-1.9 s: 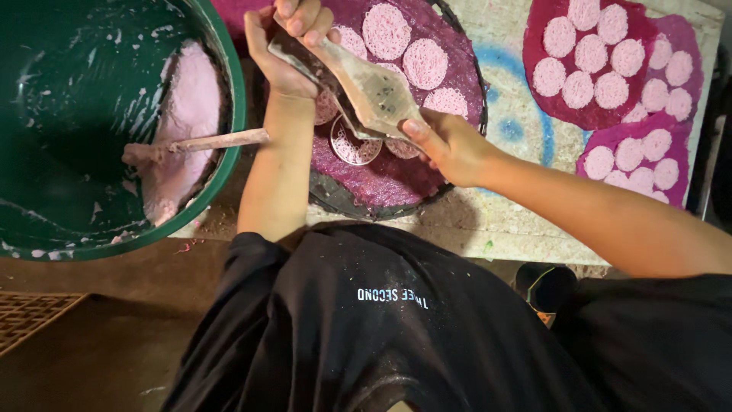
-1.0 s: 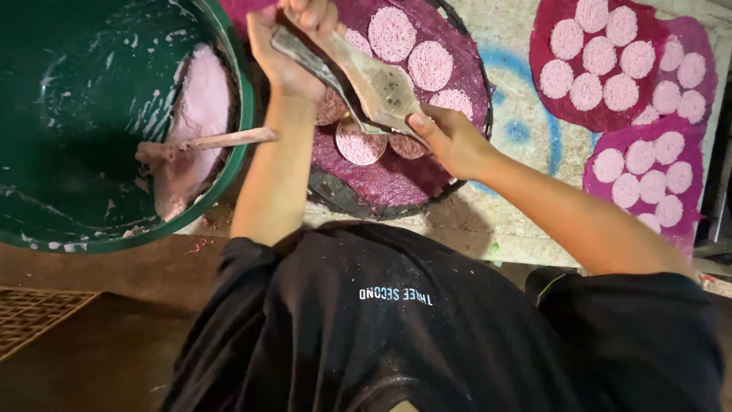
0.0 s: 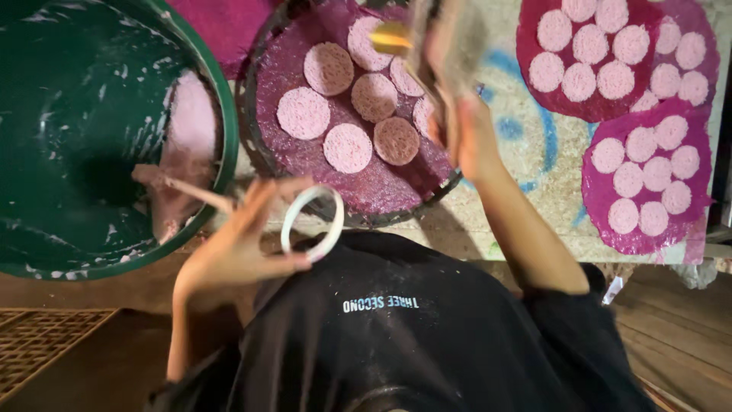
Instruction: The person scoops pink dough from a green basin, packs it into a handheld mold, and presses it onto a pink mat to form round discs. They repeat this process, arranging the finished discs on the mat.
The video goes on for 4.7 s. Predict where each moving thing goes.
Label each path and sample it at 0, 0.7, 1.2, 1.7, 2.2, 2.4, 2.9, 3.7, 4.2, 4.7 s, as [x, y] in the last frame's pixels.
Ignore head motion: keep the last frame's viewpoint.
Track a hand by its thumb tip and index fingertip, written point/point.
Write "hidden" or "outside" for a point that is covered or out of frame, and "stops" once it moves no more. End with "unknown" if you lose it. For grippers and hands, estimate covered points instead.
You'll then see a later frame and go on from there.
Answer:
wooden dough press with brass nozzle: [437, 51] outside stops
white ring mold: [312, 223] [272, 218] [284, 203] stops
pink mesh mat with dough discs: [360, 105] [360, 105] [410, 104] [410, 112] [406, 110] [407, 117] [452, 118] [622, 146] [586, 167] [586, 167]
round black woven tray: [357, 110] [357, 110] [357, 110] [357, 110] [357, 110] [357, 110] [357, 110] [357, 110] [376, 104] [522, 83]
left hand: [308, 261]/[311, 182] [284, 221]/[276, 195] [311, 92]/[300, 63] [294, 62]/[286, 42] [286, 71]/[284, 41] [292, 82]/[289, 50] [318, 76]/[331, 49] [536, 89]/[551, 69] [308, 180]/[287, 160] [319, 140]/[308, 120]
right hand: [468, 96]/[434, 105] [308, 21]/outside [483, 84]/[483, 71] [473, 78]/[475, 76] [454, 59]/[459, 53] [460, 58]/[461, 57] [500, 79]/[490, 70] [680, 183]/[692, 174] [456, 161]/[449, 147] [560, 192]/[570, 168]

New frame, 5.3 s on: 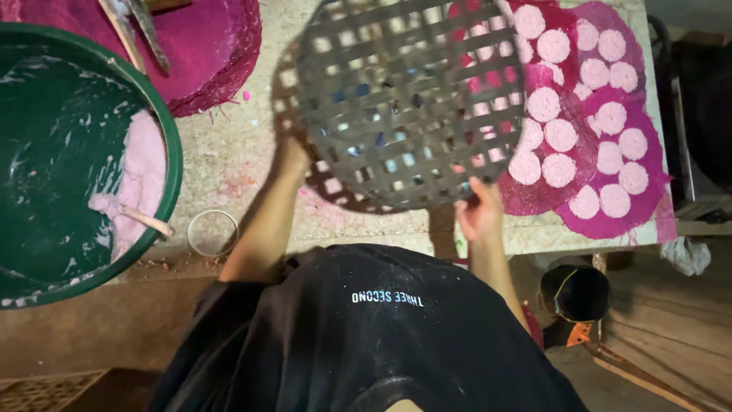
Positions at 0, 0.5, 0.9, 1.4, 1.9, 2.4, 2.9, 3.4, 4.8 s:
white ring mold: [213, 233] [200, 229] [189, 231] [62, 314] outside [1, 295] [16, 292] [52, 275] [226, 181]
round black woven tray: [409, 97] [339, 119] stops
bunch of empty pink mesh mats: [183, 46] [183, 46] [183, 46] outside outside outside outside outside [330, 100]
left hand: [311, 123]/[314, 119] [217, 233]/[198, 214] [196, 257]/[191, 253] [36, 358]/[23, 351] outside outside outside [4, 327]/[51, 287] [254, 183]/[209, 171]
right hand: [474, 181]/[478, 162] [420, 179]/[417, 165] [319, 93]/[323, 71] [177, 10]/[226, 0] outside outside outside outside [274, 186]/[271, 137]

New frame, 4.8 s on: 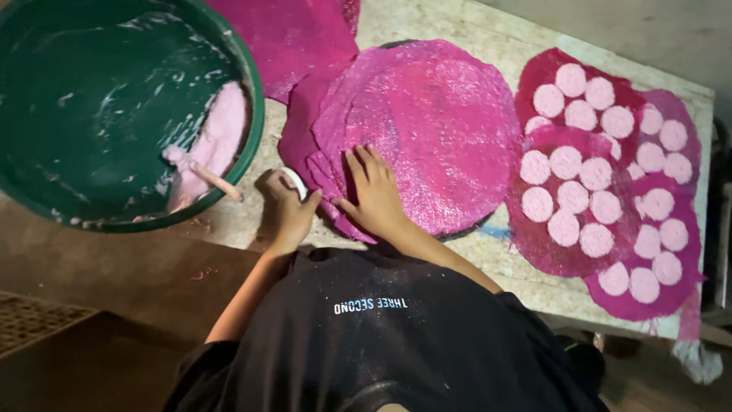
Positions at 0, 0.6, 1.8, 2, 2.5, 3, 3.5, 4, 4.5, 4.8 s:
white ring mold: [293, 183] [290, 172] [297, 178] [299, 172] [296, 175] [315, 161] [334, 145] [356, 127] [399, 165] [399, 165]
bunch of empty pink mesh mats: [412, 137] [404, 137] [401, 134] [410, 131] [415, 143] [413, 150] [407, 146] [450, 150] [441, 137] [445, 137]
left hand: [318, 192]/[282, 171] [322, 185]/[279, 156] [325, 191]/[288, 161] [318, 184]/[296, 159] [315, 180]/[299, 161] [332, 183]/[305, 161] [338, 175]/[320, 146] [369, 133]/[356, 104] [369, 158]/[358, 137] [380, 164]/[364, 139]
right hand: [341, 201]/[354, 157] [361, 178]/[369, 156] [527, 35]/[527, 20] [400, 201]/[394, 189] [416, 185]/[412, 176] [474, 144]/[496, 138] [464, 158]/[465, 151] [513, 189]/[524, 180] [505, 194]/[529, 176] [500, 193]/[527, 175]

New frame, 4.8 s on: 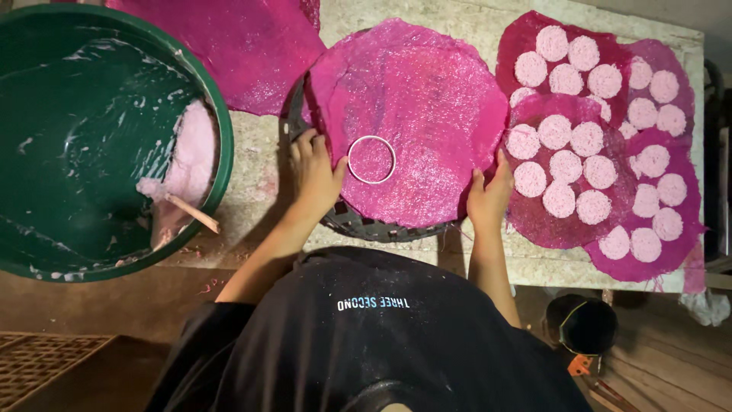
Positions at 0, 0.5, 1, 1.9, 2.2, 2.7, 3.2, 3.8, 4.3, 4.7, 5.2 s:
wooden dough press with brass nozzle: outside outside outside outside outside outside [82, 314] [53, 297] outside outside [26, 225]
bunch of empty pink mesh mats: [406, 124] [395, 131] [341, 112] stops
wooden dough spatula: [183, 206] [183, 206] [183, 206] [183, 206] [183, 206] [183, 206] [183, 206] [183, 206] [183, 206] [124, 140] [140, 161]
left hand: [345, 160]/[324, 136] [326, 169]/[300, 133] [284, 212]/[263, 183] outside outside outside [121, 279]/[102, 231] [91, 333]/[102, 283] [2, 240]/outside outside [40, 217]/outside
right hand: [475, 171]/[500, 149] [469, 176]/[502, 153] [359, 151]/[362, 118] outside outside outside [30, 336]/outside [116, 296]/[135, 261] [33, 147]/outside [145, 135]/[138, 127] [144, 173]/[148, 168]

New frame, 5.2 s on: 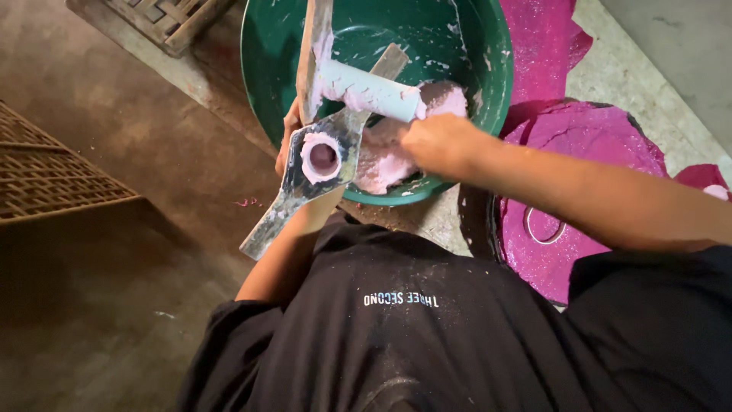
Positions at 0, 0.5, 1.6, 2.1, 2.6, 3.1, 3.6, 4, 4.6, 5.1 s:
wooden dough press with brass nozzle: [320, 132] [325, 141] [296, 89] [387, 155] [408, 148] [416, 113] [391, 105] [402, 96] [410, 55] outside
wooden dough spatula: [406, 135] [433, 197] [450, 129] [453, 191] [464, 185] [481, 156] [500, 158] [487, 153] [475, 99] [420, 173]
left hand: [355, 140]/[338, 119] [361, 141]/[343, 118] [323, 85]/[297, 55] [392, 172]/[412, 129] [411, 177]/[441, 102] [427, 136]/[445, 73] [395, 84]/[409, 71] [416, 111]/[421, 57] [429, 84]/[427, 26] [390, 43]/[386, 20]
right hand: [421, 152]/[417, 148] [490, 217]/[456, 190] [490, 145]/[466, 123] [449, 205]/[447, 180] [456, 198]/[461, 188] [499, 186]/[507, 164] [561, 201]/[564, 194] [524, 199]/[528, 177] [478, 155]/[483, 117] [440, 190]/[430, 155]

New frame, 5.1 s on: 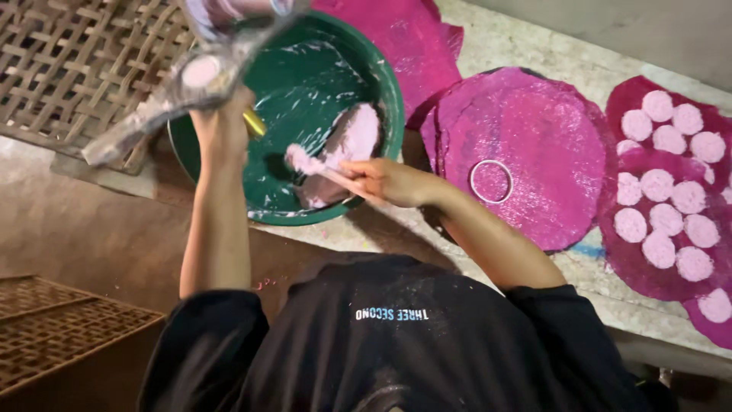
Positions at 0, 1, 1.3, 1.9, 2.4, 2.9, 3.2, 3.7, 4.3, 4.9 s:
wooden dough press with brass nozzle: [206, 66] [578, 217] [611, 164] [587, 166] [543, 162] [543, 165] [526, 156] [533, 154] [565, 157] [648, 173]
wooden dough spatula: [334, 175] [426, 164] stops
left hand: [247, 88]/[237, 73] [565, 240]/[564, 212] [590, 197]/[613, 142] [507, 124]/[533, 98] [463, 103]/[477, 107] [468, 112]/[484, 112] [448, 93]/[476, 106] [463, 92]/[484, 105] [496, 152]/[487, 127] [499, 212]/[509, 159]
right hand: [356, 180]/[335, 157] [635, 237]/[693, 184] [698, 207]/[606, 202] [641, 180]/[598, 222] [601, 177]/[573, 217] [590, 175]/[582, 215] [572, 171]/[547, 194] [579, 169]/[565, 204] [628, 194]/[571, 177] [685, 229]/[629, 219]

